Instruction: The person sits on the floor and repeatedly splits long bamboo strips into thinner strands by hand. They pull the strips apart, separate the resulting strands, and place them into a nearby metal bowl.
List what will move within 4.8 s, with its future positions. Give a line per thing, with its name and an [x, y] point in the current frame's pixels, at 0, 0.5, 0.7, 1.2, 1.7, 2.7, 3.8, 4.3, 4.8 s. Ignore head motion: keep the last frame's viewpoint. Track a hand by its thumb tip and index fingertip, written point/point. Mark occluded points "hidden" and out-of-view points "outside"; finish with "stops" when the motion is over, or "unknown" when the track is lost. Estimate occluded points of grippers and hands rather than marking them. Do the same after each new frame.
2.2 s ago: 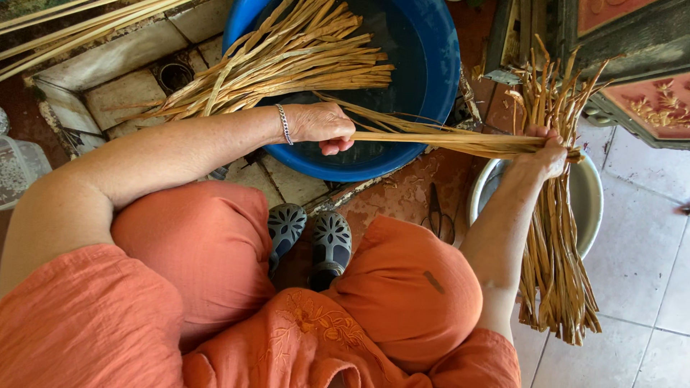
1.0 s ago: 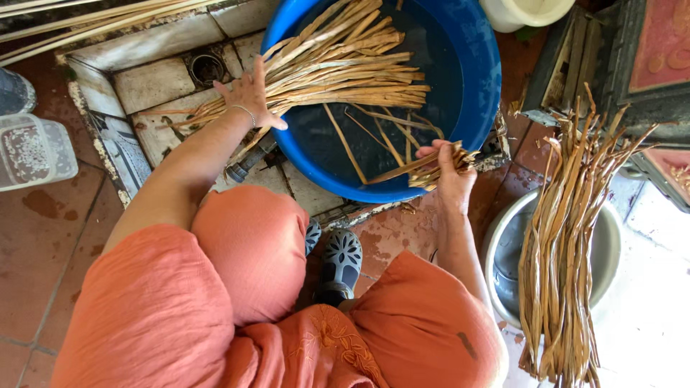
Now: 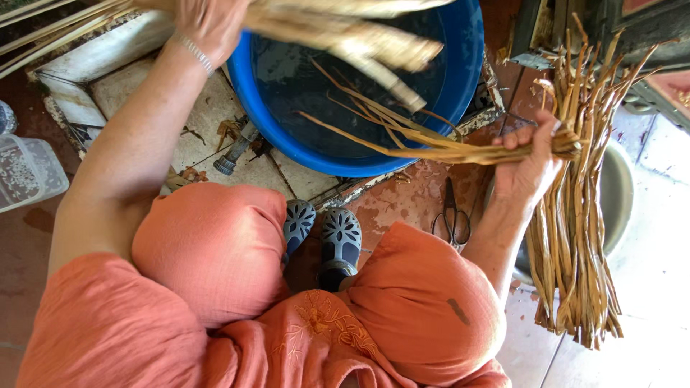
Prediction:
large bundle of dried strips: [291, 19] [85, 200] stops
small bundle of dried strips: [464, 153] [428, 146] [420, 154] [418, 141] [453, 119] [450, 127] [447, 143] [447, 145] [439, 144]
left hand: [221, 45]/[230, 16] [304, 97]/[314, 81] [311, 108]/[316, 98] [363, 112]/[364, 110] [403, 100]/[409, 90] [424, 6]/outside [424, 1]/outside [433, 52]/[443, 28] [436, 66]/[444, 48]
right hand: [554, 120]/[537, 121] [479, 105]/[464, 109] [454, 107]/[448, 106] [472, 94]/[473, 83] [556, 62]/[543, 38] outside [460, 45]/[451, 44] [453, 45]/[453, 43] [449, 45]/[450, 42]

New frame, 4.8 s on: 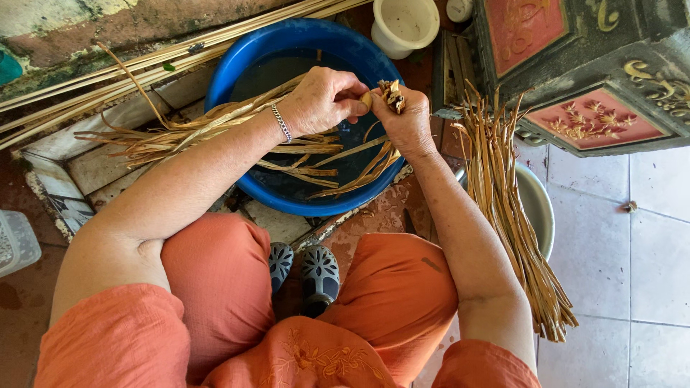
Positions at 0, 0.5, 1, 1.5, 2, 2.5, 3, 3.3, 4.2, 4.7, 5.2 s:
small bundle of dried strips: [379, 162] [375, 152] [374, 142] [361, 146] [393, 135] [421, 138] [444, 160] [454, 172] [418, 156] [389, 165] [361, 168]
left hand: [364, 109]/[367, 99] [350, 67]/[352, 66] [360, 92]/[366, 97] [374, 93]/[373, 115] [381, 118]/[377, 140] [375, 143]/[370, 162] [349, 169]/[341, 186] [331, 178]/[319, 194] [275, 193]/[272, 192] [296, 149]/[299, 145] [323, 145]/[336, 134]
right hand: [371, 98]/[371, 96] [378, 83]/[387, 66] [418, 56]/[408, 61] [395, 60]/[381, 70] [456, 65]/[442, 72] [497, 98]/[487, 97] [533, 145]/[526, 140] [548, 168]/[544, 160] [479, 109]/[471, 105] [420, 112]/[415, 113] [391, 108]/[379, 108]

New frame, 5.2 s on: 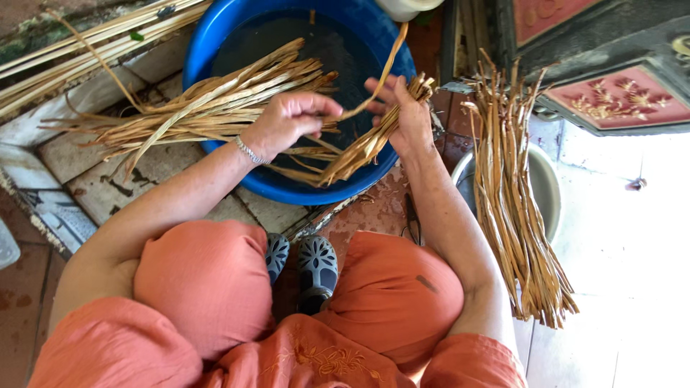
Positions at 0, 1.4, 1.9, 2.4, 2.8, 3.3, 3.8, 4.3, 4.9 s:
small bundle of dried strips: [364, 149] [389, 132] [424, 138] [444, 130] [454, 131] [405, 154] [379, 143] [366, 145] [386, 142]
left hand: [320, 123]/[336, 111] [355, 127]/[346, 147] [332, 156]/[324, 172] [279, 166]/[278, 169] [270, 168]/[277, 156] [287, 95]/[276, 99] [353, 124]/[356, 127] [372, 101]/[369, 128] [362, 126]/[359, 151]
right hand: [401, 77]/[387, 77] [436, 70]/[423, 79] [504, 101]/[493, 99] [544, 88]/[530, 93] [553, 84]/[544, 88] [421, 83]/[419, 90] [392, 82]/[389, 80] [388, 83]/[378, 89] [427, 81]/[416, 87]

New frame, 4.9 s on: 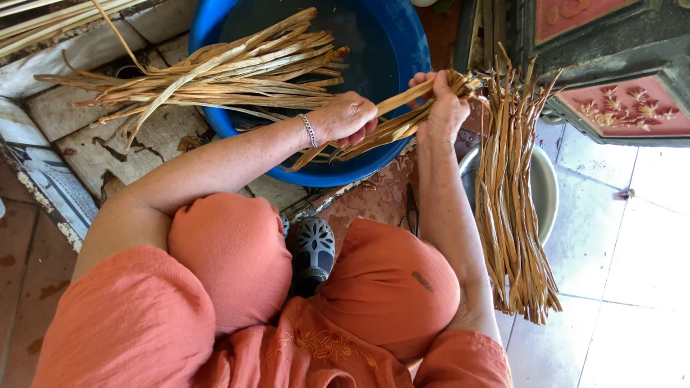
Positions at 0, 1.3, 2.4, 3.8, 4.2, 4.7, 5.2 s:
small bundle of dried strips: [394, 129] [427, 147] [456, 125] [392, 122] [350, 140] [356, 140] [396, 133]
left hand: [372, 110]/[367, 136] [295, 165]/[287, 177] [291, 166]/[293, 157] [305, 113]/[315, 87] [366, 99]/[359, 108] [364, 104]/[356, 126] [350, 135]/[342, 155]
right hand: [444, 70]/[432, 76] [530, 152]/[526, 146] [568, 104]/[553, 94] [447, 74]/[447, 74] [375, 83]/[364, 75] [396, 79]/[388, 83] [470, 89]/[458, 91]

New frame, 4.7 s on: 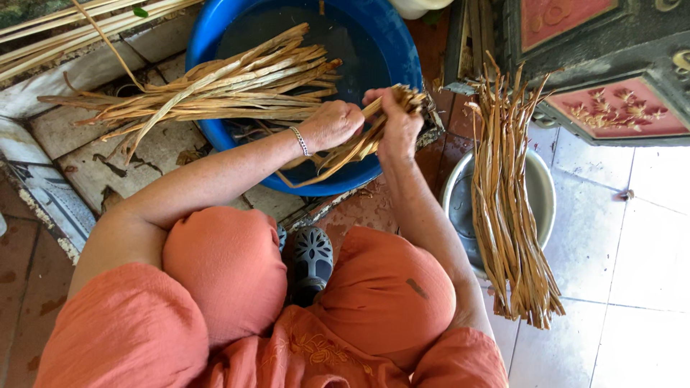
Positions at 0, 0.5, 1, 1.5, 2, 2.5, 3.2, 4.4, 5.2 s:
small bundle of dried strips: [354, 149] [393, 141] [416, 149] [399, 133] [388, 128] [302, 151] [286, 147] [346, 141] [507, 185]
left hand: [360, 114]/[353, 135] [348, 144]/[340, 163] [315, 164]/[309, 179] [359, 175]/[367, 93] [313, 157]/[308, 149] [263, 170]/[250, 161] [243, 143]/[242, 141] [272, 139]/[259, 129] [453, 131]/[493, 110]
right hand: [389, 88]/[382, 92] [462, 94]/[451, 97] [499, 136]/[493, 132] [474, 76]/[458, 79] [488, 91]/[471, 93] [348, 129]/[369, 102] [330, 160]/[329, 136] [401, 161]/[412, 150] [514, 253]/[536, 246]

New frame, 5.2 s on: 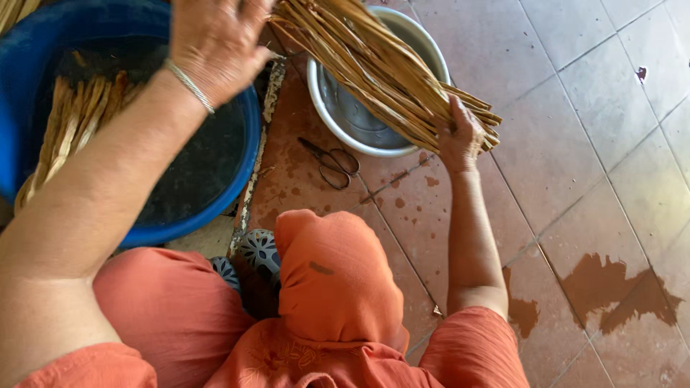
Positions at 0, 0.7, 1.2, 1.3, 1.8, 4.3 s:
small bundle of dried strips: [361, 67] [386, 83] [392, 85] stops
left hand: [264, 61]/[268, 12] [181, 145]/[178, 131] [160, 156]/[155, 141] [160, 156]/[154, 140] [144, 149]/[136, 137] [117, 107]/[124, 112]
right hand: [439, 117]/[450, 95] [424, 135]/[440, 114] [491, 149]/[479, 141] [491, 149]/[479, 140] [498, 123]/[503, 117] [138, 43]/[141, 43]

